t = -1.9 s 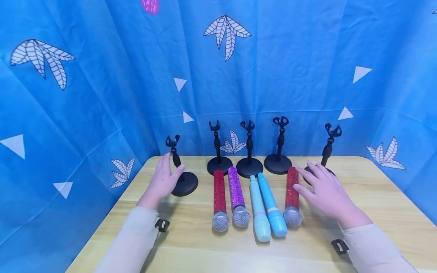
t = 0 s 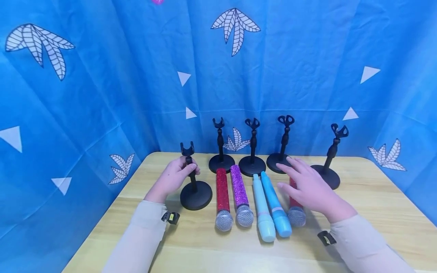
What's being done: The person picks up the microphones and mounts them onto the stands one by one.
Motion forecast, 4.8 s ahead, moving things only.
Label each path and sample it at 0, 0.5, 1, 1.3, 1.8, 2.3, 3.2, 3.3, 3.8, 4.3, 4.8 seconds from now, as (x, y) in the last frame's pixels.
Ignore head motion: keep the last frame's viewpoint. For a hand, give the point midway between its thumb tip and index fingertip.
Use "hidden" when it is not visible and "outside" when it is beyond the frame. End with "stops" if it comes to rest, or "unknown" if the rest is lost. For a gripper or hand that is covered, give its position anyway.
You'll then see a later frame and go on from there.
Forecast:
black microphone stand: (193, 177) (194, 181) (194, 181) (195, 181) (194, 181) (194, 181) (194, 181) (194, 181) (195, 181) (208, 188) (219, 192)
red glitter microphone: (223, 199) (223, 199) (223, 199) (223, 199) (225, 200) (226, 200) (221, 173) (221, 169) (226, 151) (230, 147) (228, 140)
left hand: (192, 166) (195, 171) (195, 171) (196, 171) (196, 172) (195, 171) (195, 171) (195, 171) (198, 173) (211, 181) (223, 186)
right hand: (275, 176) (245, 177) (223, 188) (220, 195) (220, 198) (223, 198) (216, 178) (216, 176) (219, 156) (221, 148) (220, 140)

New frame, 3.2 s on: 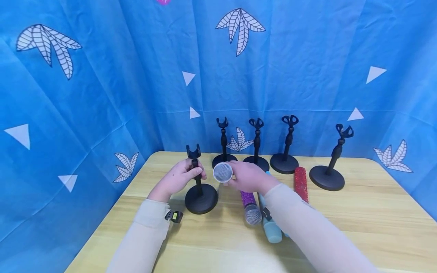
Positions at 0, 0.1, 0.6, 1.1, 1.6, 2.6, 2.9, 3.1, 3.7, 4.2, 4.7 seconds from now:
black microphone stand: (198, 180) (198, 180) (199, 180) (212, 187) (224, 191) stops
red glitter microphone: (225, 173) (224, 168) (230, 151) (233, 147) (231, 140) (226, 148) (226, 151) (225, 148) (225, 155) stops
left hand: (199, 171) (199, 171) (202, 172) (215, 180) (227, 186) (229, 185) stops
right hand: (219, 178) (219, 175) (223, 155) (226, 147) (224, 140) (214, 157) (216, 157) (216, 155) (214, 157) (216, 161) (222, 159)

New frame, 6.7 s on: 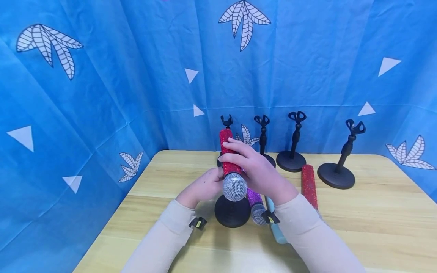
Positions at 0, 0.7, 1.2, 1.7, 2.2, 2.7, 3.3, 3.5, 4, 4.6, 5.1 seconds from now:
black microphone stand: (231, 203) (224, 193) (220, 188) stops
red glitter microphone: (231, 165) (221, 157) (217, 153) stops
left hand: (234, 180) (224, 174) (218, 171) (217, 171) (219, 169) (218, 168) (217, 167) (217, 167) (223, 169) (217, 166) (217, 163)
right hand: (224, 168) (232, 196) (225, 215) stops

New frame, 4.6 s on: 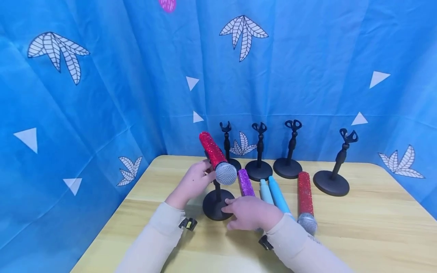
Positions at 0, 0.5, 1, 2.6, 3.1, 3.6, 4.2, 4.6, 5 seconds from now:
red glitter microphone: (217, 157) (217, 157) (217, 151) hidden (215, 143) stops
right hand: (221, 220) (222, 220) (222, 220) (207, 176) stops

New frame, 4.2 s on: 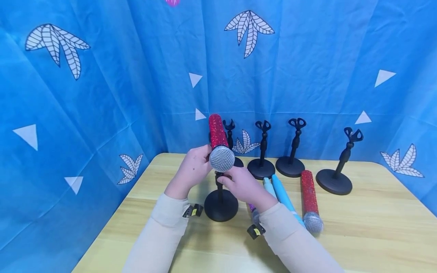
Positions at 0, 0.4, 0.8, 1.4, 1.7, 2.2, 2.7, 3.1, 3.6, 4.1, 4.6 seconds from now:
black microphone stand: (220, 187) (220, 187) (220, 187) (220, 187) (221, 187) (222, 189) (221, 187) (210, 178) (196, 164) (191, 155) (190, 155)
red glitter microphone: (218, 142) (219, 142) (219, 142) (220, 142) (220, 143) (219, 144) (218, 143) (207, 136) (189, 124) (183, 117) (184, 118)
left hand: (214, 157) (216, 155) (216, 156) (216, 156) (219, 154) (215, 176) (218, 226) (208, 217) (197, 199) (194, 184) (198, 179)
right hand: (214, 179) (214, 177) (213, 176) (213, 178) (213, 177) (225, 194) (230, 227) (220, 217) (204, 198) (198, 184) (220, 179)

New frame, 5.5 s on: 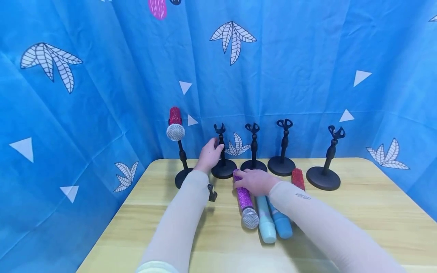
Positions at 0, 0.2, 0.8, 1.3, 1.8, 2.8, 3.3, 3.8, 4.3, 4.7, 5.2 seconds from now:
black microphone stand: (223, 152) (223, 152) (224, 157) (226, 164) (231, 172) (240, 184) (243, 185) (243, 186) stops
purple glitter microphone: (244, 199) (246, 200) (246, 191) (250, 183) (251, 166) (253, 132) (249, 135) (245, 139) (250, 137) (250, 135) (253, 132)
left hand: (218, 141) (220, 141) (221, 147) (222, 155) (228, 165) (241, 179) stops
right hand: (237, 190) (238, 192) (237, 183) (241, 177) (244, 170) (246, 145) (237, 147) (232, 150) (230, 158) (232, 156) (234, 156)

